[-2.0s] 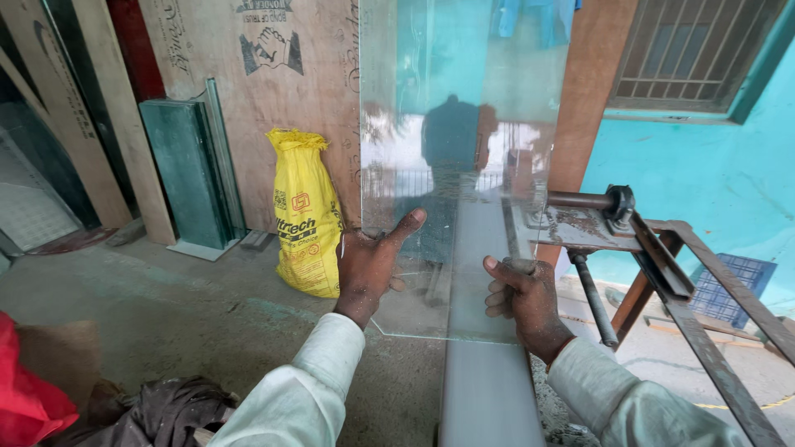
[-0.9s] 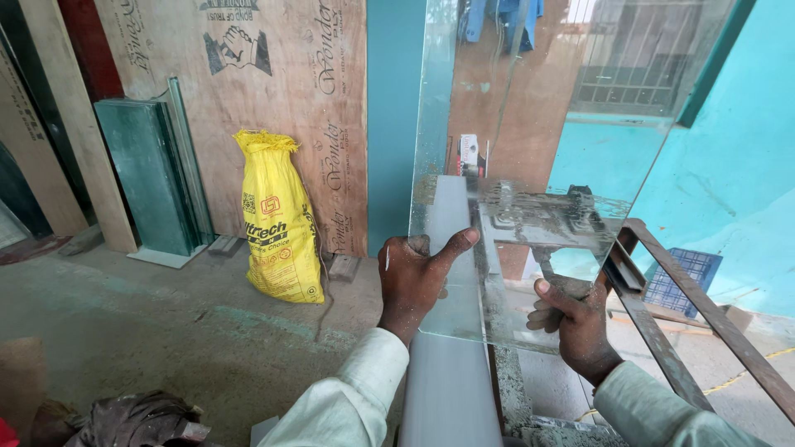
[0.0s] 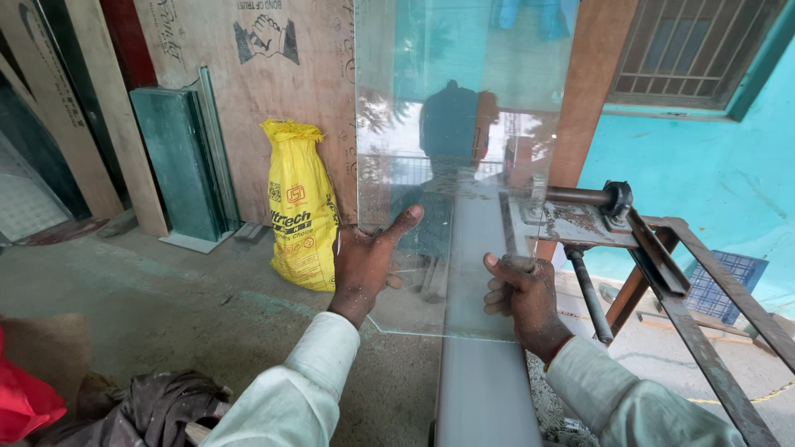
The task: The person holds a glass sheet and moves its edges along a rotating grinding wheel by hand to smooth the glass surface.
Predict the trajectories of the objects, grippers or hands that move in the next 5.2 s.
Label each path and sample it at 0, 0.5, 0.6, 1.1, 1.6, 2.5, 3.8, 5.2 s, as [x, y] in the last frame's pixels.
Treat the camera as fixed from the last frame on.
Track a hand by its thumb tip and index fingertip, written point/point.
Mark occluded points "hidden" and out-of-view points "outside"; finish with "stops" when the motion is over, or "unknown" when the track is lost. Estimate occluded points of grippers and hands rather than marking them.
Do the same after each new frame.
clear glass sheet: [457, 161] [501, 161] [512, 158] [597, 130] [638, 62] [649, 161] [532, 139] [524, 156]
left hand: [420, 211]/[381, 209] [450, 222]/[438, 217] [461, 227]/[448, 230] [536, 191]/[507, 228] [552, 178]/[493, 204] [415, 235]/[416, 226] [367, 276]/[393, 293] [363, 279]/[396, 313]
right hand: [489, 255]/[492, 280] [526, 266]/[524, 291] [533, 267]/[534, 296] [610, 249]/[611, 274] [746, 85]/[777, 138] [697, 60]/outside [518, 220]/[516, 226] [514, 234]/[520, 245]

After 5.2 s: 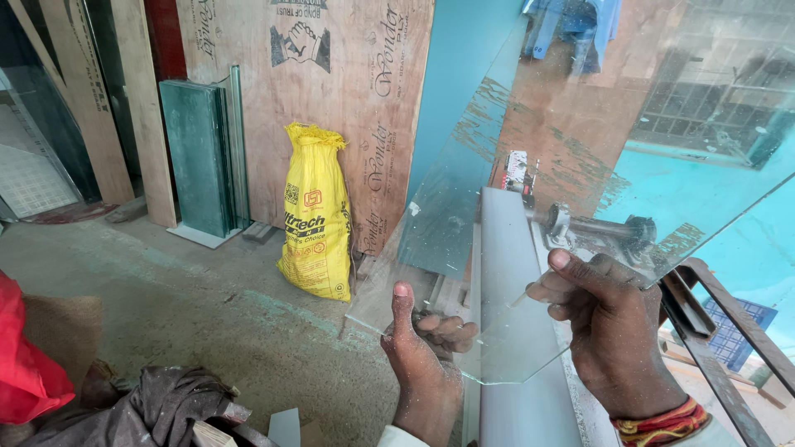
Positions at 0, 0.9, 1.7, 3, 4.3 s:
clear glass sheet: [578, 180] [557, 183] [549, 190] [556, 191] [556, 193]
left hand: [395, 288]/[424, 327] [390, 296]/[426, 330] [380, 297]/[412, 329] [388, 289]/[413, 331] [389, 287]/[415, 326]
right hand: [561, 258]/[566, 270] [550, 252]/[567, 269] [542, 255]/[546, 261] [545, 252]/[548, 261] [548, 255]/[554, 260]

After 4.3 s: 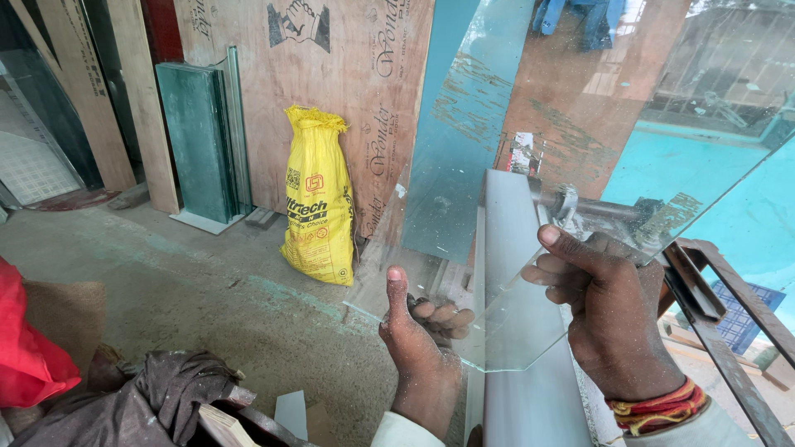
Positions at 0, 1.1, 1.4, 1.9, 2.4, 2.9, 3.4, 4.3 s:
clear glass sheet: [559, 171] [533, 167] [528, 166] [530, 164] [530, 161] [531, 161] [543, 162] [577, 169]
left hand: [388, 271]/[415, 310] [370, 283]/[403, 312] [369, 287]/[403, 315] [367, 285]/[404, 318] [365, 287]/[402, 315] [369, 285]/[404, 317] [373, 283]/[407, 313] [384, 275]/[408, 305]
right hand: [551, 236]/[557, 240] [519, 242]/[549, 264] [515, 245]/[539, 264] [515, 245]/[534, 265] [513, 243]/[529, 265] [515, 242]/[531, 269] [526, 244]/[540, 262] [546, 247]/[562, 263]

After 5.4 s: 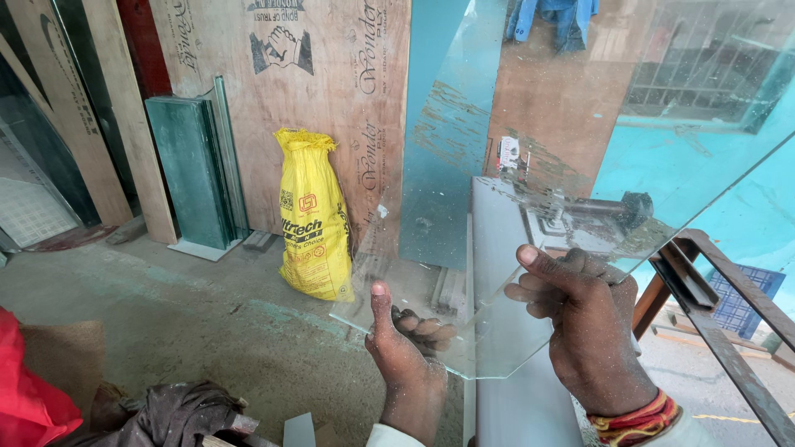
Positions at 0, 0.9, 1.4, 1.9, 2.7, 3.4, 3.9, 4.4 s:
clear glass sheet: [556, 180] [570, 180] [576, 181] [579, 185] [577, 185] [587, 186] stops
left hand: [372, 285]/[398, 319] [381, 278]/[401, 313] [385, 275]/[404, 310] [384, 274]/[402, 311] [381, 278]/[401, 314] [385, 272]/[405, 312] stops
right hand: [529, 251]/[536, 269] [542, 256]/[543, 255] [547, 255]/[549, 265] [550, 256]/[550, 259] [549, 259]/[551, 261] [554, 259]/[562, 256] stops

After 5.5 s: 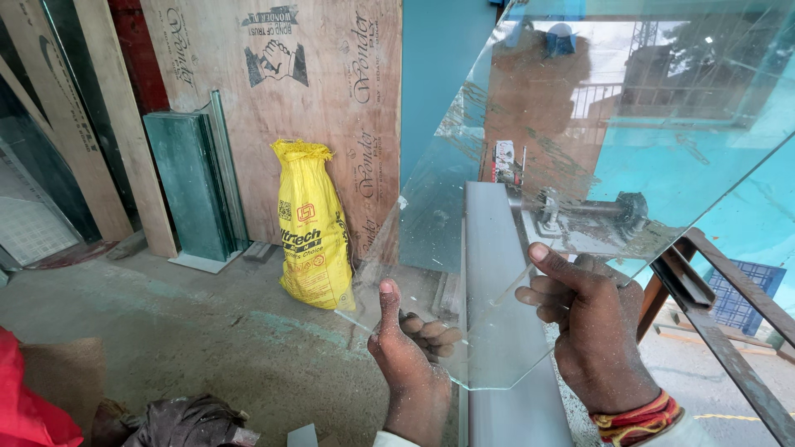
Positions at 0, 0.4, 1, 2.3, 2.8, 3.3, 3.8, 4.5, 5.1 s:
clear glass sheet: [569, 186] [567, 184] [564, 186] [555, 182] [555, 185] [550, 184] [549, 182] [552, 181] [574, 183]
left hand: [381, 284]/[402, 329] [382, 282]/[400, 327] [381, 281]/[402, 325] [366, 298]/[398, 324] [367, 302]/[397, 316] [363, 303]/[398, 323] [360, 302]/[397, 325] [364, 291]/[394, 323] [377, 280]/[400, 322]
right hand: [540, 251]/[548, 271] [539, 251]/[551, 272] [538, 250]/[555, 273] [541, 264]/[540, 262] [537, 267]/[537, 274] [534, 268]/[558, 298] [526, 265]/[544, 280] [526, 258]/[533, 272] [542, 258]/[552, 274]

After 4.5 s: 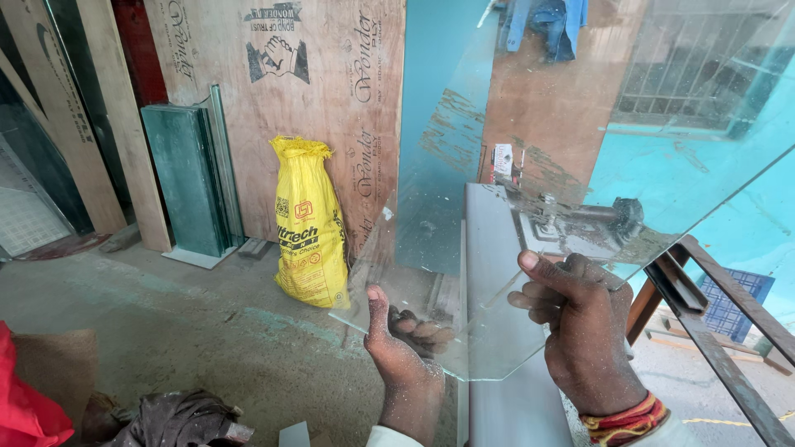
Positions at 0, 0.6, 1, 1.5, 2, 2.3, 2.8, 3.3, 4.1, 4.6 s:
clear glass sheet: [556, 184] [578, 185] [578, 184] [582, 187] [592, 185] [599, 186] [605, 188] [610, 186] [540, 171] [499, 176]
left hand: [367, 289]/[395, 322] [380, 278]/[402, 320] [378, 277]/[398, 323] [384, 278]/[406, 314] [382, 272]/[398, 315] [387, 273]/[402, 316] [390, 275]/[406, 311] [393, 275]/[413, 317] [430, 252]/[423, 260] [428, 261]/[424, 292]
right hand: [529, 259]/[536, 273] [545, 259]/[555, 276] [545, 257]/[552, 273] [546, 255]/[560, 274] [549, 257]/[555, 265] [556, 258]/[561, 270] [561, 259]/[561, 271] [568, 260]/[572, 268] [578, 208]/[612, 233] [533, 268]/[548, 283]

